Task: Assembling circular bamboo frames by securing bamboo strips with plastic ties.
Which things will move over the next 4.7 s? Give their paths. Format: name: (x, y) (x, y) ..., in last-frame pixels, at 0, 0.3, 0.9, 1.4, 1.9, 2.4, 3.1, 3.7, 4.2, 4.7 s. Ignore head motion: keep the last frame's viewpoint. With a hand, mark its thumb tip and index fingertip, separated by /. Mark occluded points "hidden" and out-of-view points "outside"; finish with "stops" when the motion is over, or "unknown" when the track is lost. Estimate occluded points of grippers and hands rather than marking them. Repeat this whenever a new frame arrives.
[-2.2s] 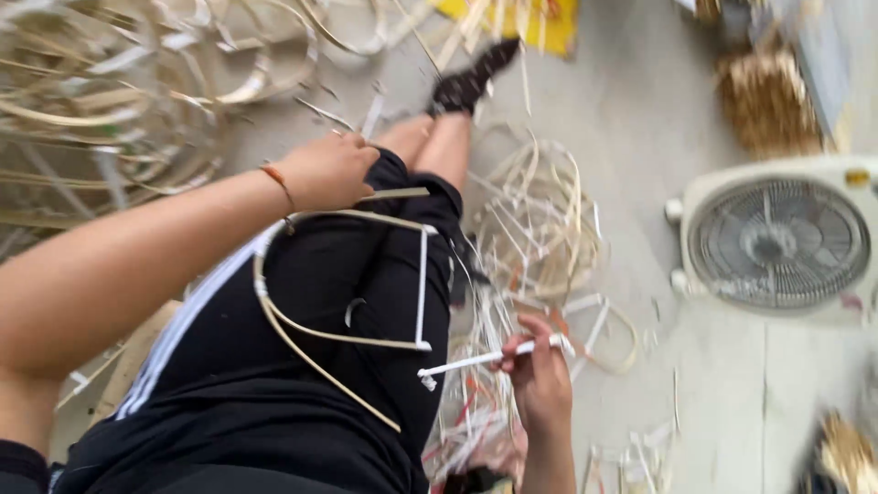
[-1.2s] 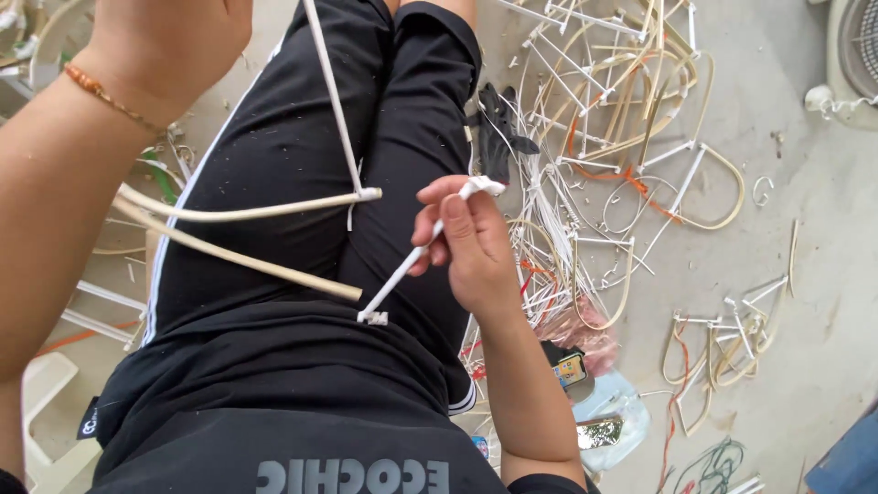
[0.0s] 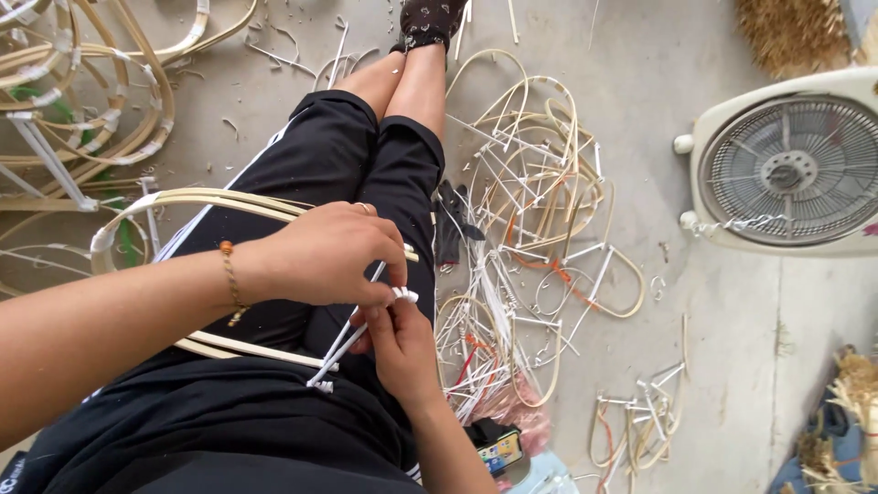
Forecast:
curved bamboo frame: (233, 206) (230, 204) (225, 201) (228, 199) (226, 199) (238, 205) (240, 201) (253, 194) (259, 197) (261, 204)
left hand: (383, 298)/(396, 277) (384, 301)/(391, 286) (377, 307)/(375, 296) (372, 294)/(370, 287) (365, 289)/(376, 268) (386, 281)/(394, 281) (381, 273)/(383, 271) (381, 288)/(392, 289) (390, 284)/(397, 281) (391, 290)/(390, 251)
right hand: (374, 305)/(365, 309) (405, 304)/(409, 294) (444, 273)/(437, 282) (411, 289)/(420, 281) (385, 306)/(374, 326) (383, 304)/(370, 320) (396, 301)/(386, 293) (425, 293)/(409, 304) (431, 280)/(424, 262) (404, 278)/(410, 274)

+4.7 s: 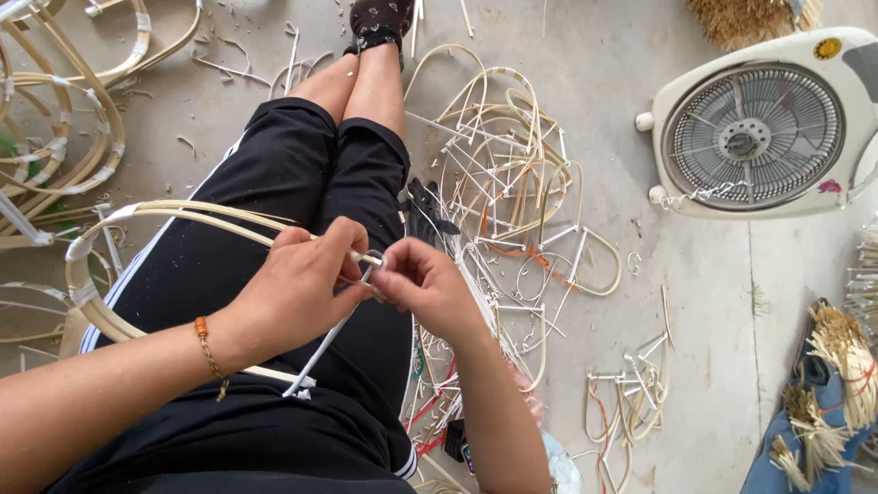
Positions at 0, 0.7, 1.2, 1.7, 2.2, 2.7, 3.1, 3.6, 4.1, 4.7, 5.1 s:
curved bamboo frame: (219, 220) (232, 218) (232, 220) (216, 235) (198, 227) (199, 226) (206, 233) (215, 223) (216, 233) (205, 223) (212, 221)
left hand: (364, 293)/(358, 253) (366, 296)/(359, 266) (355, 294)/(363, 281) (346, 289)/(355, 281) (342, 278)/(351, 270) (346, 276)/(355, 271) (348, 280)/(351, 276) (346, 279)/(351, 272) (352, 286)/(360, 284) (351, 268)/(358, 264) (354, 281)/(349, 267)
right hand: (377, 279)/(383, 274) (400, 277)/(397, 271) (368, 259)/(365, 245) (332, 269)/(352, 238) (348, 297)/(365, 283) (370, 275)/(366, 277) (402, 283)/(391, 292) (382, 262)/(373, 264) (375, 241)/(377, 243) (360, 308)/(362, 295) (354, 304)/(354, 294)

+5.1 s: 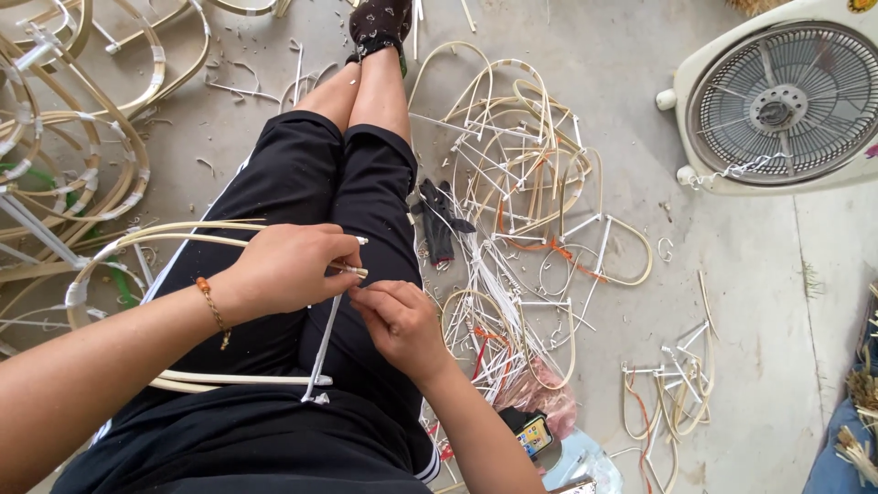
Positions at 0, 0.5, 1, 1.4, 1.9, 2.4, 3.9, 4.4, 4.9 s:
curved bamboo frame: (213, 233) (211, 232) (200, 234) (198, 236) (203, 243) (229, 253) (216, 240) (224, 250) (231, 243)
white stick with plastic tie ends: (327, 338) (330, 339) (321, 343) (322, 347) (326, 345) (335, 357) (329, 347) stops
left hand: (355, 281)/(350, 268) (348, 275)/(352, 267) (343, 282)/(344, 272) (355, 290)/(348, 275) (341, 282)/(352, 279) (336, 312)/(365, 306) (366, 291)/(357, 285) (364, 296)/(352, 281) (361, 287)/(366, 279)
right hand: (357, 304)/(355, 294) (398, 268)/(401, 269) (314, 343)/(312, 334) (416, 248)/(399, 249) (379, 281)/(376, 274) (362, 303)/(340, 300) (387, 282)/(384, 265) (377, 255)/(384, 263) (368, 287)/(369, 304)

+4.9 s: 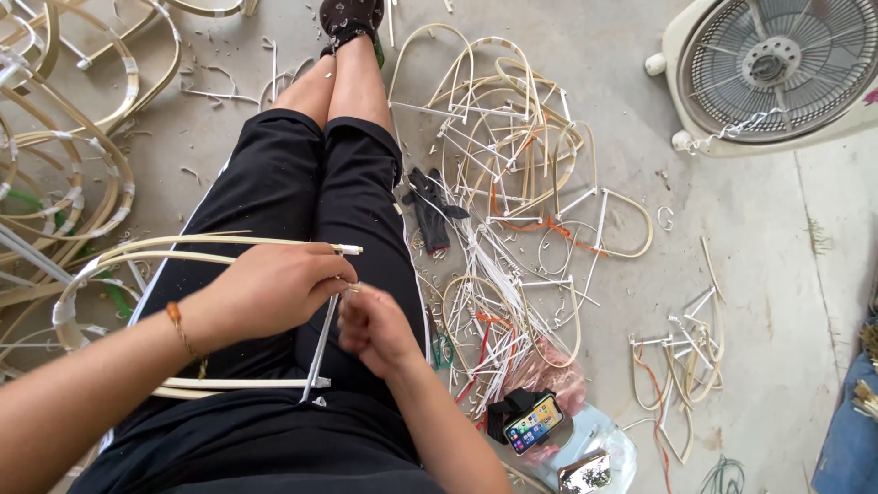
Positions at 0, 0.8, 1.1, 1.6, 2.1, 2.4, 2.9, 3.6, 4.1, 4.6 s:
curved bamboo frame: (206, 252) (190, 261) (192, 262) (196, 269) (190, 285) (187, 285) (185, 284) (190, 279) stops
white stick with plastic tie ends: (321, 346) (318, 348) (317, 354) (319, 358) (316, 367) (314, 374) (313, 374) (319, 363) (320, 362) (319, 353)
left hand: (344, 286)/(349, 278) (342, 283)/(338, 281) (344, 301)/(349, 288) (345, 309)/(349, 297) (354, 316)/(355, 285) (354, 313)/(353, 283) (356, 306)/(346, 298) (355, 305)/(346, 297) (352, 309)/(358, 292) (345, 306)/(351, 296)
right hand: (355, 286)/(357, 302) (353, 296)/(357, 292) (371, 275)/(376, 277) (368, 330)/(363, 327) (386, 303)/(387, 280) (380, 303)/(383, 292) (380, 295)/(376, 291) (379, 293)/(375, 293) (373, 297)/(369, 285) (365, 317)/(372, 300)

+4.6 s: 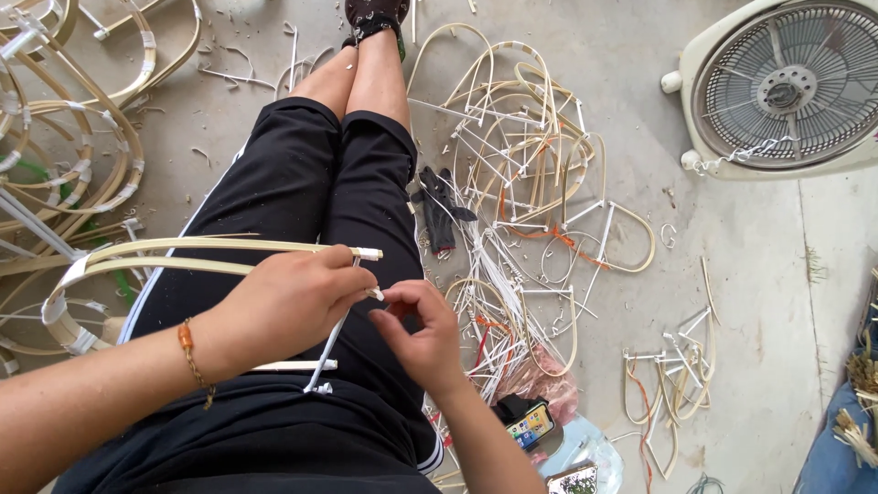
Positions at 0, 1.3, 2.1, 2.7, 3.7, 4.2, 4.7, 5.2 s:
curved bamboo frame: (206, 258) (207, 253) (211, 277) (254, 270) (263, 261) (240, 267) (235, 218) (235, 252)
white stick with plastic tie ends: (331, 344) (327, 353) (338, 344) (346, 337) (369, 336) (365, 341) (331, 314) (341, 250)
green-handled scissors: hidden (441, 351) (441, 351) (441, 351) (473, 338) (440, 329) (459, 312) (452, 350)
left hand: (360, 300)/(366, 290) (372, 305)/(362, 297) (380, 344)/(362, 336) (348, 333)/(359, 299) (387, 319)/(389, 300) (379, 330)/(381, 315) (351, 275)/(384, 229) (333, 223)/(362, 184)
right hand: (376, 312)/(385, 295) (400, 286)/(397, 284) (381, 314)/(377, 304) (457, 281)/(459, 271) (452, 339)/(463, 317) (436, 362)/(426, 313) (449, 322)/(459, 295) (331, 329)/(320, 301)

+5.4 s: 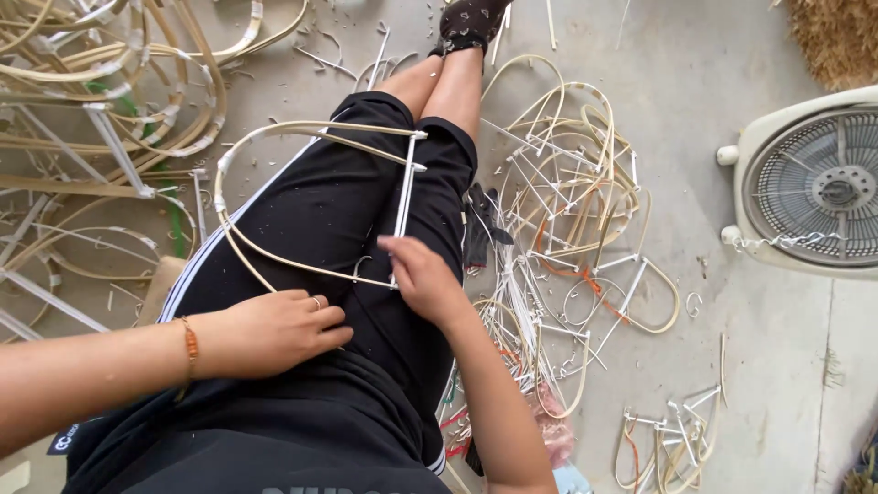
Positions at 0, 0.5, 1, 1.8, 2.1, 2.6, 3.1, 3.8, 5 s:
curved bamboo frame: (316, 206) (274, 221) (303, 180) (259, 207) (292, 278) (294, 263) (329, 254) (333, 246) (336, 247)
white stick with plastic tie ends: (403, 226) (385, 310) (394, 241) (441, 253) (412, 323) (411, 336) (399, 352) (409, 342) (400, 347)
left hand: (318, 340)/(339, 326) (349, 272)/(421, 247) (414, 156)/(413, 153) (388, 299)/(394, 278) (384, 297)/(382, 283) (422, 338)/(432, 314) (438, 346)/(434, 330) (435, 333)/(430, 319) (436, 324)/(429, 300)
right hand: (389, 265)/(377, 248) (386, 295)/(370, 287) (397, 248)/(399, 207) (402, 248)/(386, 242) (415, 289)/(401, 289) (394, 339)/(387, 317) (390, 338)/(387, 327) (478, 311)/(474, 305) (412, 320)/(415, 312)

